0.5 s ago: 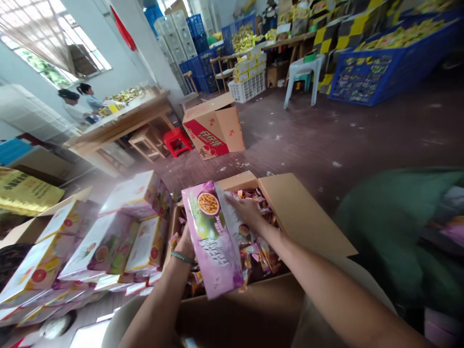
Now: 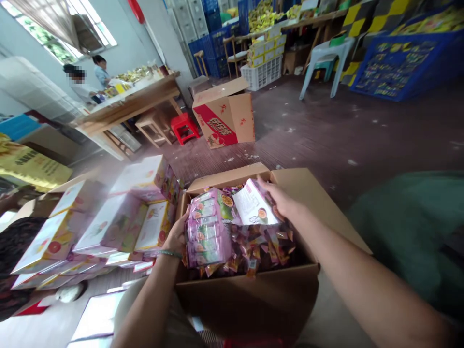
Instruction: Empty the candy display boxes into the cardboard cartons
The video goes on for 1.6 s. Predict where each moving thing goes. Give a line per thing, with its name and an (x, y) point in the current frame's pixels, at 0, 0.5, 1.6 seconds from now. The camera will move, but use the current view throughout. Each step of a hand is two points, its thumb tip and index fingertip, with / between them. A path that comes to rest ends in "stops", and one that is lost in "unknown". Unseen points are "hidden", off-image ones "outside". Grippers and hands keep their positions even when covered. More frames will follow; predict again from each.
purple passion fruit candy display box: (225, 220) (225, 215) (218, 202)
left hand: (195, 209)/(204, 208) (202, 212)/(215, 207) (170, 187)/(191, 180)
right hand: (254, 176)/(250, 192) (234, 225)/(248, 193) (254, 186)/(254, 168)

